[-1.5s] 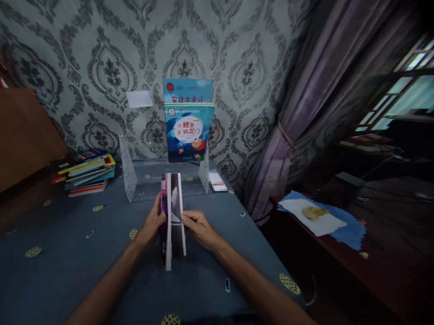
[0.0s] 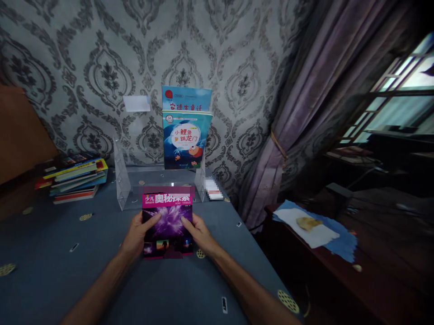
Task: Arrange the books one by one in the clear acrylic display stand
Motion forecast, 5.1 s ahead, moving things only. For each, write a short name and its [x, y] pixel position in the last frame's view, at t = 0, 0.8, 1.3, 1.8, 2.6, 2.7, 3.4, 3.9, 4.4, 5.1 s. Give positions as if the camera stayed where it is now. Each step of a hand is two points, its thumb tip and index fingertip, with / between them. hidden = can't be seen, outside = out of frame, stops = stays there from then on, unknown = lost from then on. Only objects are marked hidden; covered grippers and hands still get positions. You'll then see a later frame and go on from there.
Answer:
pink and purple book: [167, 223] [168, 223] [168, 223] [166, 223] [166, 223] [166, 223] [167, 224] [166, 224] [167, 224] [178, 194]
left hand: [162, 214]/[161, 209] [163, 216]/[162, 214] [161, 217]/[161, 211] [160, 220]/[159, 211] [157, 223]/[157, 213] [157, 224]/[157, 212] [157, 227]/[158, 214] [157, 226]/[159, 213] [156, 226]/[159, 214] [168, 200]/[168, 189]
right hand: [182, 218]/[175, 219] [182, 230]/[178, 224] [180, 230]/[179, 224] [179, 232]/[179, 224] [178, 233]/[178, 225] [178, 233]/[179, 225] [180, 233]/[178, 226] [180, 233]/[177, 223] [180, 231]/[177, 223] [189, 202]/[187, 200]

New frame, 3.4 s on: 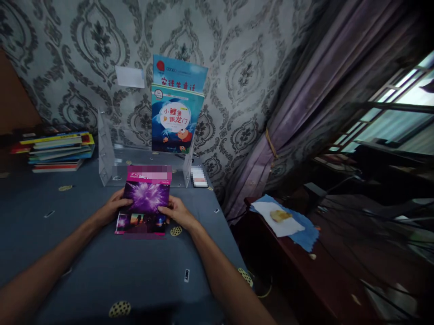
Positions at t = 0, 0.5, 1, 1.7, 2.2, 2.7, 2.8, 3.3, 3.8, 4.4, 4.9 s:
pink and purple book: [145, 200] [145, 200] [145, 200] [160, 173] [175, 129] [175, 141] [174, 142] [172, 146] stops
left hand: [134, 201]/[139, 191] [134, 200]/[140, 190] [134, 200]/[139, 190] [149, 177]/[151, 167] [159, 136]/[160, 125] [158, 145]/[158, 137] [157, 145]/[157, 138] [154, 148]/[152, 140] [155, 148]/[153, 142] stops
right hand: [156, 208]/[156, 203] [156, 208]/[157, 201] [156, 207]/[156, 201] [170, 181]/[170, 180] [184, 139]/[183, 133] unknown

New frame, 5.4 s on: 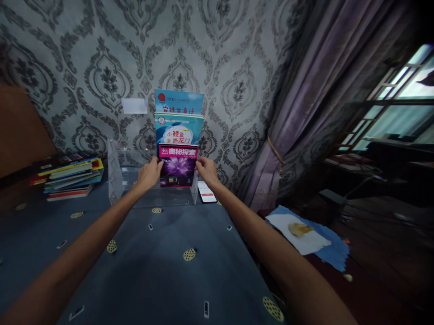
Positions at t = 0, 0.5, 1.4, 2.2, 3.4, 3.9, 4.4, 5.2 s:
dark blue book with black back cover: [67, 161] [67, 161] [67, 161] [66, 158] [52, 168] [52, 172] [61, 188] [72, 214]
left hand: [161, 162]/[160, 163] [163, 162]/[162, 165] [130, 186]/[132, 187] [77, 164]/[66, 160] [63, 181]/[69, 171] [62, 191]/[73, 175] [77, 205]/[82, 189] [89, 207]/[84, 208]
right hand: [197, 162]/[192, 162] [199, 166]/[195, 162] [156, 231]/[149, 231] [145, 239]/[143, 243] [146, 243]/[142, 245] [147, 244]/[140, 246] [148, 246]/[141, 249] [147, 247]/[141, 250]

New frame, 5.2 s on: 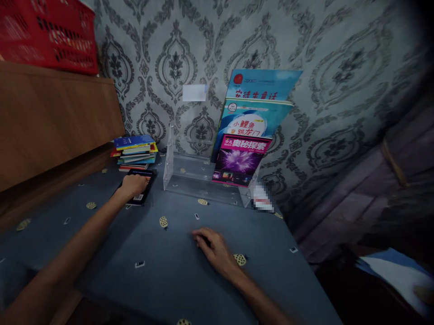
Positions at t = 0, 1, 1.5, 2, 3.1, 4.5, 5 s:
dark blue book with black back cover: [136, 186] [134, 188] [143, 198] [154, 211] [207, 243] [210, 250] [212, 251]
left hand: [147, 183]/[142, 183] [144, 180]/[141, 174] unknown
right hand: [196, 236]/[189, 237] [197, 237]/[188, 236] [196, 237]/[188, 236] [204, 229]/[196, 225] [219, 221]/[216, 217] [226, 217]/[218, 207] [226, 217]/[218, 208]

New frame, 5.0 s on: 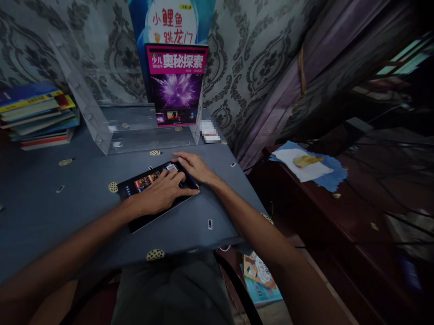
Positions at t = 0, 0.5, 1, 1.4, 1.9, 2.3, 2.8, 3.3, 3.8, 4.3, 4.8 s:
dark blue book with black back cover: [159, 193] [158, 194] [157, 192] [156, 193] [159, 191] [156, 193] [161, 192] [162, 185] [170, 181] [156, 199] [157, 198]
left hand: [177, 190]/[199, 191] [162, 198]/[184, 205] [127, 220]/[147, 229] [109, 220]/[128, 223] [109, 208]/[129, 190] [111, 253]/[137, 243] [146, 204]/[141, 172] [148, 178]/[144, 173] [141, 165]/[145, 166] [130, 188]/[142, 182] [135, 191]/[143, 183]
right hand: [178, 158]/[170, 154] [174, 166]/[167, 160] [174, 167]/[168, 162] [175, 168]/[169, 163] [174, 168]/[168, 164] [174, 168]/[168, 164] [173, 169]/[167, 161] [176, 168]/[176, 156] [188, 201]/[168, 196] [151, 209]/[142, 205] [139, 189]/[130, 173]

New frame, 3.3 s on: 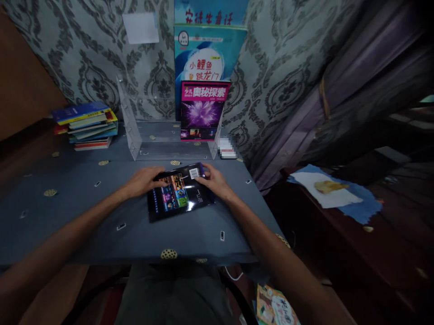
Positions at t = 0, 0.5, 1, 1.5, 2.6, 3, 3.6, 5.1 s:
dark blue book with black back cover: [180, 191] [192, 186] [175, 203] [176, 203] [177, 202] [178, 201] [178, 189] [175, 186]
left hand: [169, 183]/[165, 179] [166, 171]/[169, 172] [152, 190]/[163, 186] [156, 193]/[163, 187] [188, 199]/[199, 196] [185, 241]/[205, 231] [188, 209]/[199, 208] unknown
right hand: [194, 178]/[194, 167] [205, 206]/[189, 199] [169, 211]/[161, 206] [159, 192]/[154, 177] [196, 178]/[190, 168] [192, 184]/[188, 171] [190, 174]/[184, 169] [202, 221]/[193, 211]

